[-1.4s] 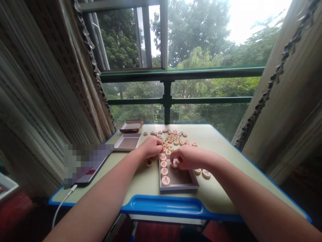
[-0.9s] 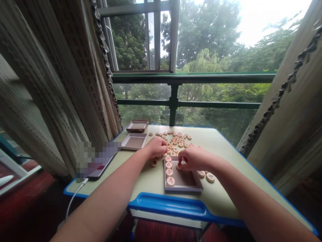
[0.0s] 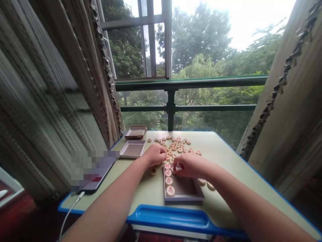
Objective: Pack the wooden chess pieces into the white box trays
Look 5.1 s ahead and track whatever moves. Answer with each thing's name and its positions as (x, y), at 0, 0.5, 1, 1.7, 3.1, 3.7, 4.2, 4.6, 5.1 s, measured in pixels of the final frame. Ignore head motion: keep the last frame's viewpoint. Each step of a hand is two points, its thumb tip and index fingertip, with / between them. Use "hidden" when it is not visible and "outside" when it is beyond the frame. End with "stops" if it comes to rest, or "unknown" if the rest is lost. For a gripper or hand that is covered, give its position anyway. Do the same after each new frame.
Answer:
round wooden chess piece with red character: hidden hidden hidden hidden hidden hidden hidden (169, 157) (172, 151)
left hand: (163, 155)/(165, 160) (162, 156)/(164, 161) (161, 153)/(166, 155) (163, 156)/(168, 157) (168, 154)/(169, 156) (173, 154)/(169, 157) (170, 154)/(168, 157) (171, 156)/(170, 156) (176, 151)/(171, 151)
right hand: (177, 171)/(176, 170) (176, 169)/(176, 168) (181, 165)/(181, 164) (185, 154)/(185, 158) (185, 153)/(185, 155) (189, 154)/(188, 155) (189, 155)/(189, 158) (189, 154)/(188, 157) (182, 154)/(180, 150)

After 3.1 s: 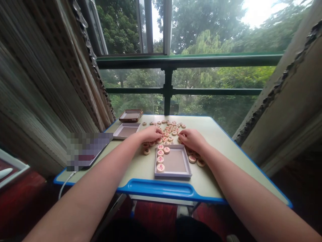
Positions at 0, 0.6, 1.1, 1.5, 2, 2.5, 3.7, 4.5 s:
round wooden chess piece with red character: hidden hidden hidden (165, 138) (168, 132) (171, 133) (167, 147) (168, 146)
left hand: (163, 135)/(163, 137) (167, 135)/(164, 138) (165, 135)/(162, 138) (166, 136)/(165, 137) (170, 132)/(166, 132) (171, 131)/(170, 132) (167, 130)/(165, 132) (165, 130)/(165, 132)
right hand: (180, 134)/(179, 137) (183, 135)/(182, 137) (183, 136)/(183, 139) (183, 136)/(182, 138) (176, 135)/(174, 131) (172, 137)/(171, 133) (168, 150)/(168, 146) (173, 139)/(171, 136)

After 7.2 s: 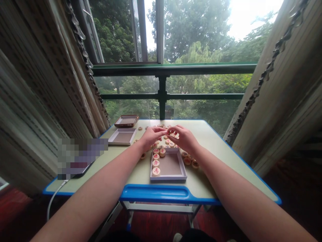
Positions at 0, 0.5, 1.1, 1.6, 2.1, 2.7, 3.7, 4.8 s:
round wooden chess piece with red character: (168, 132) (164, 161) stops
left hand: (169, 132)/(168, 132) (161, 137)/(162, 139) (159, 136)/(161, 138) (159, 136)/(161, 139) (159, 136)/(161, 138) (159, 136)/(161, 138) (160, 136)/(163, 138) (167, 136)/(169, 139)
right hand: (169, 136)/(168, 132) (166, 165)/(166, 161) (165, 162)/(168, 160) (165, 161)/(168, 158) (164, 160)/(163, 158) (165, 160)/(162, 159) (179, 132)/(175, 133) (178, 141)/(175, 141)

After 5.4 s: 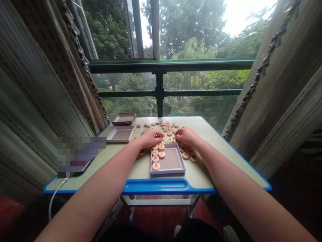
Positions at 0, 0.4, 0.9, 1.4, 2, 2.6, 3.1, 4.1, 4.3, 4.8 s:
round wooden chess piece with red character: hidden (162, 139) (162, 136) (166, 132) (164, 144) (162, 152) stops
left hand: (162, 139)/(164, 137) (157, 137)/(164, 138) (162, 136)/(163, 135) (166, 133)/(167, 132) (159, 131)/(164, 130) (159, 132)/(164, 132) (158, 132)/(162, 131) (163, 137)/(162, 135) (164, 134)/(163, 132) (168, 136)/(166, 134)
right hand: (177, 136)/(176, 138) (177, 137)/(175, 137) (171, 134)/(172, 130) (168, 134)/(167, 129) (166, 147)/(164, 142) (163, 156)/(162, 151) (163, 156)/(161, 150) (183, 132)/(182, 133) (176, 130)/(175, 128) (166, 135)/(167, 133)

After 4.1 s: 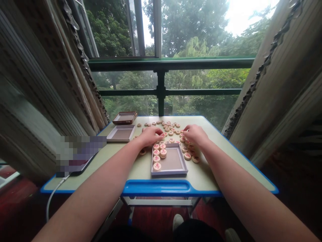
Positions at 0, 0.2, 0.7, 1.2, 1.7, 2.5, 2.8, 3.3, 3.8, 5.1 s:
round wooden chess piece with red character: (163, 135) (163, 131) (167, 133) (168, 133) (163, 158) (164, 162) stops
left hand: (164, 137)/(163, 135) (165, 133)/(164, 131) (169, 135)/(167, 133) (169, 133)/(168, 132) (166, 126)/(164, 133) (164, 131)/(163, 135) (164, 131)/(162, 135) (164, 131)/(163, 136) (164, 131)/(163, 136) (160, 137)/(168, 138)
right hand: (184, 132)/(183, 132) (177, 129)/(176, 128) (168, 135)/(168, 133) (168, 135)/(170, 134) (165, 161)/(163, 156) (168, 164)/(168, 162) (168, 163)/(170, 162) (168, 163)/(166, 162) (166, 163)/(165, 162) (183, 139)/(188, 139)

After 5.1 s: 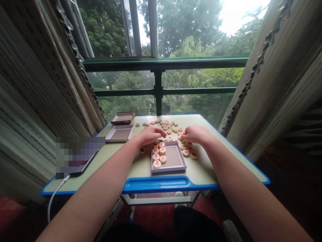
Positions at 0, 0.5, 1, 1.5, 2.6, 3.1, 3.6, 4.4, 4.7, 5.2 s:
round wooden chess piece with red character: (181, 136) (180, 135) (180, 135) (178, 134) (164, 150) (164, 155) stops
left hand: (160, 136)/(167, 136) (159, 136)/(165, 136) (159, 135)/(165, 135) (161, 135)/(165, 135) (163, 127)/(163, 130) (163, 127)/(163, 130) (163, 127)/(163, 130) (162, 128)/(163, 129) (164, 133)/(165, 135) (164, 133)/(164, 135)
right hand: (182, 137)/(186, 137) (179, 138)/(180, 136) (179, 139)/(180, 136) (179, 137)/(179, 134) (167, 153)/(165, 147) (166, 161)/(165, 154) (165, 159)/(164, 157) (171, 137)/(169, 137) (189, 125)/(190, 125) (184, 138)/(185, 139)

